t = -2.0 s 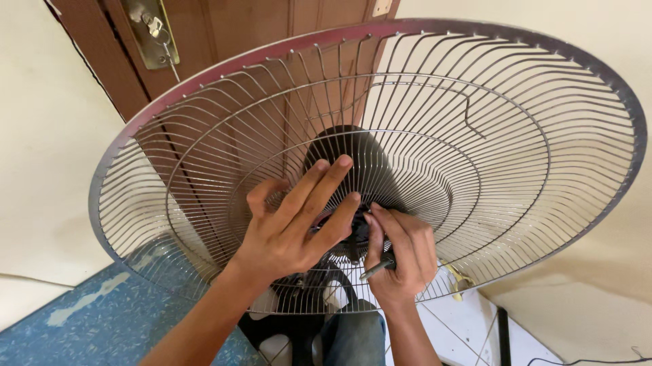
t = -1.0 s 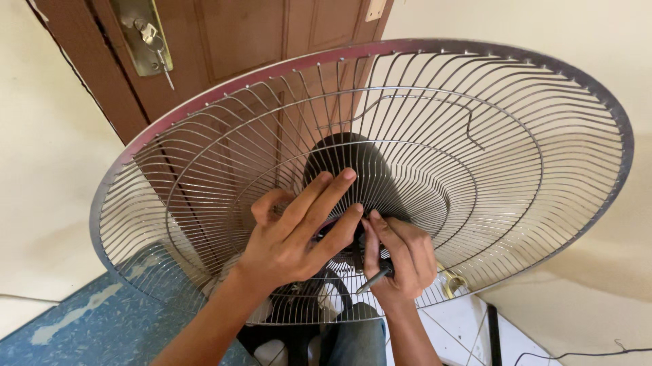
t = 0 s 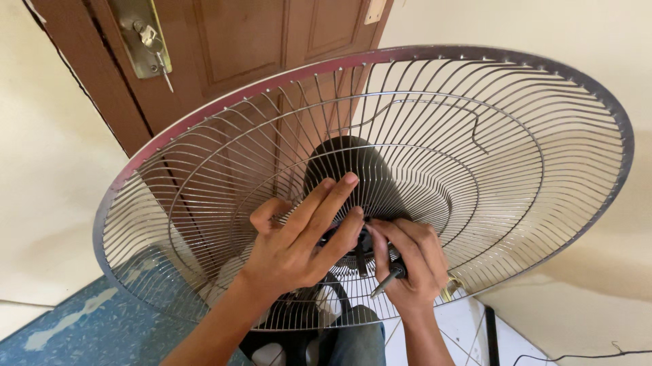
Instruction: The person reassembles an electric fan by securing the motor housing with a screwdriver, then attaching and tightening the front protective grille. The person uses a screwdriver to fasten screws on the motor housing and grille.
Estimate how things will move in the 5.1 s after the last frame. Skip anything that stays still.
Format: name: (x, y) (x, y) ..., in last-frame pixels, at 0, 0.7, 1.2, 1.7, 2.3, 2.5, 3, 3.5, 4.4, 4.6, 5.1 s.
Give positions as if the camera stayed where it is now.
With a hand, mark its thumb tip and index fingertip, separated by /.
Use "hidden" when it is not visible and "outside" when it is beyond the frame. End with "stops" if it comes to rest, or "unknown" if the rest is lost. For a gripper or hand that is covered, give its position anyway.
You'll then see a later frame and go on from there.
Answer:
round wire fan grille: (361, 194) (362, 191) (360, 190) (358, 191) (355, 193) (355, 193) (357, 183) stops

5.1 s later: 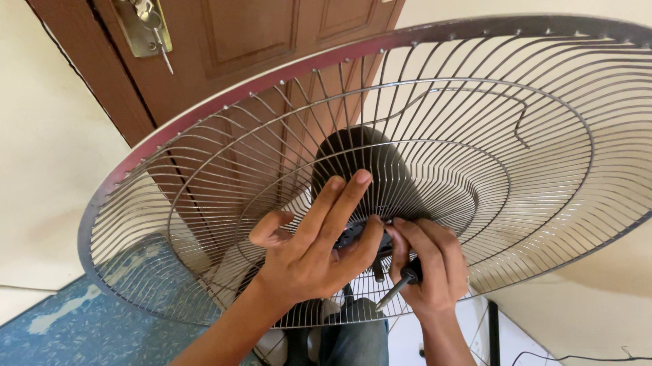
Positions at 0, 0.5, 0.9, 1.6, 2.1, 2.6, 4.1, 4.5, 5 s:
black-handled screwdriver: (409, 276) (407, 275) (411, 274) (422, 273) (427, 278) (426, 279) (413, 293) (415, 290) (422, 283)
right hand: (395, 223)/(405, 222) (393, 223)/(405, 221) (394, 224)/(401, 218) (390, 235)/(403, 220) (411, 279)/(419, 249) (410, 281)/(417, 246) (423, 270)/(396, 254) (431, 264)/(390, 261) (409, 289)/(425, 263)

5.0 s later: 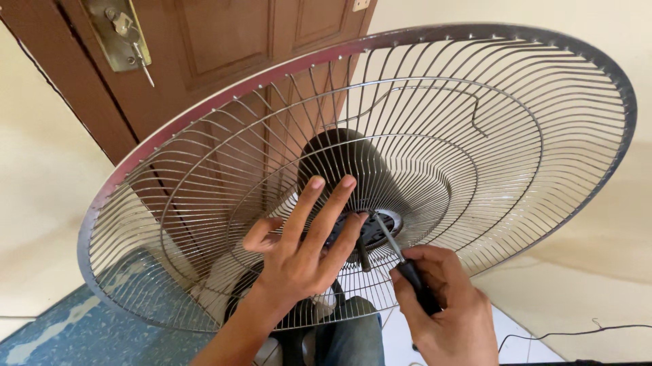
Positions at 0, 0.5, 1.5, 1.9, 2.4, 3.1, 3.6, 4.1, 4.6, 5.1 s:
black-handled screwdriver: (410, 272) (416, 270) (405, 269) (401, 267) (403, 256) (397, 267) (392, 263) (387, 266) (391, 267) (394, 270)
round wire fan grille: (354, 185) (355, 181) (357, 177) (354, 176) (355, 178) (350, 178) (353, 179) (358, 182) (365, 184) (373, 195)
left hand: (343, 218)/(357, 219) (346, 216)/(358, 219) (350, 216)/(357, 218) (358, 213)/(359, 222) (355, 217)/(359, 221) (353, 218)/(356, 219) (354, 221)/(356, 224) (354, 224)/(357, 225) (359, 225)/(355, 221) (364, 229)/(355, 224)
right hand: (398, 279)/(412, 253) (407, 275)/(414, 246) (413, 272)/(403, 255) (407, 272)/(398, 254) (391, 254)/(389, 225) (382, 243)/(379, 216) (379, 228)/(379, 214) (371, 225)/(379, 216) (382, 229)/(393, 226) (385, 233)/(398, 230)

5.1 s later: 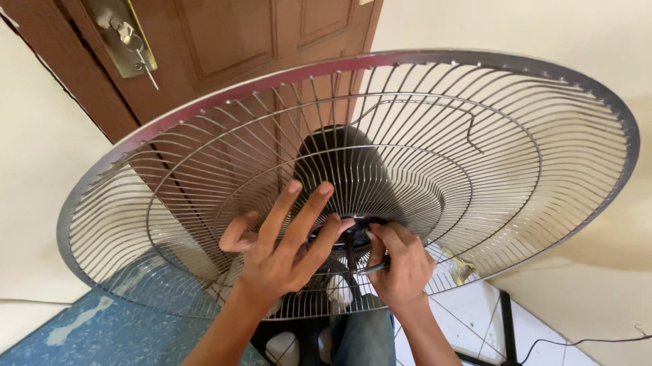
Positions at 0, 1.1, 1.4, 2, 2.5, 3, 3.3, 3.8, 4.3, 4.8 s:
black-handled screwdriver: (381, 265) (384, 270) (385, 273) (396, 277) (403, 289) (406, 324) (385, 327) (366, 324) (376, 304) (381, 305)
round wire fan grille: (346, 190) (347, 205) (346, 216) (355, 223) (362, 230) (354, 221) (354, 221) (354, 221) (354, 221) (351, 207)
left hand: (347, 225)/(335, 219) (342, 232)/(325, 231) (341, 241)/(323, 243) (337, 237)/(320, 238) (323, 254)/(309, 235) (324, 317)/(305, 296) (309, 344)/(295, 332) (300, 315)/(301, 313) (290, 284)/(296, 271) (292, 285)/(295, 277)
right hand: (375, 229)/(384, 225) (376, 237)/(388, 234) (376, 243)/(386, 239) (379, 247)/(391, 241) (385, 259)/(397, 250) (383, 296)/(392, 297) (363, 313)/(362, 302) (349, 313)/(342, 310) (366, 301)/(370, 285) (372, 300)/(368, 291)

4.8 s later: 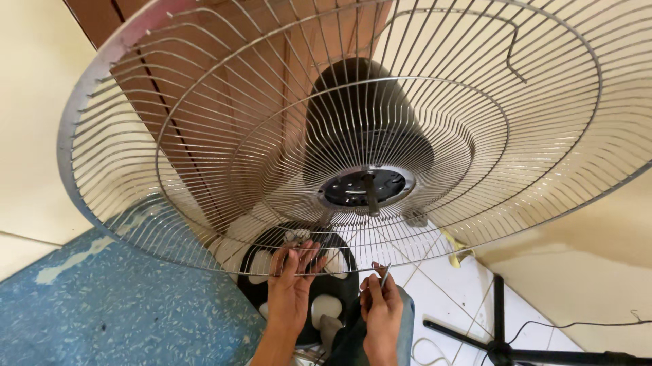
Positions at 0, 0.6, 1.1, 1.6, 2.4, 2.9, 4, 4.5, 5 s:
black-handled screwdriver: (383, 283) (424, 307) (439, 250) (434, 218) (417, 217) (399, 217) (400, 215) (399, 219) (389, 204)
round wire fan grille: (373, 147) (374, 140) (375, 139) (367, 135) (361, 135) (362, 134) (359, 134) (361, 134) (365, 136)
right hand: (374, 277)/(371, 267) (411, 295)/(414, 285) (395, 213)/(406, 206) (388, 171)/(404, 162) (372, 169)/(388, 167) (375, 165)/(386, 162) (380, 166)/(391, 156) (375, 163)/(393, 159) (378, 158)/(389, 157)

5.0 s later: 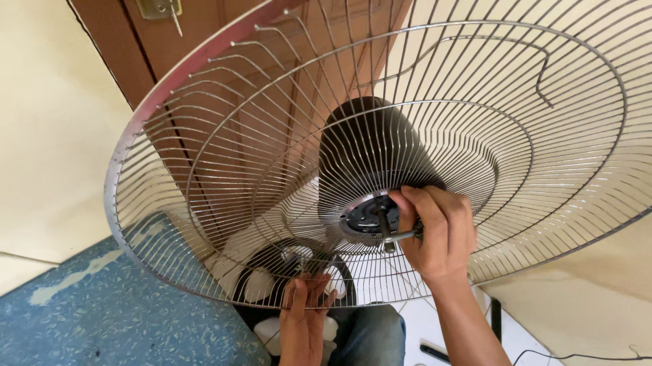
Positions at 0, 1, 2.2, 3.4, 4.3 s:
black-handled screwdriver: (414, 233) (415, 241) (436, 255) (420, 254) (420, 261)
left hand: (297, 280)/(307, 275) (349, 277)/(337, 268) (372, 209)/(382, 199) (378, 204)/(366, 217) (380, 206)/(369, 225)
right hand: (400, 186)/(415, 187) (405, 191)/(417, 193) (410, 206)/(427, 203) (404, 202)/(413, 199) (404, 204)/(416, 203)

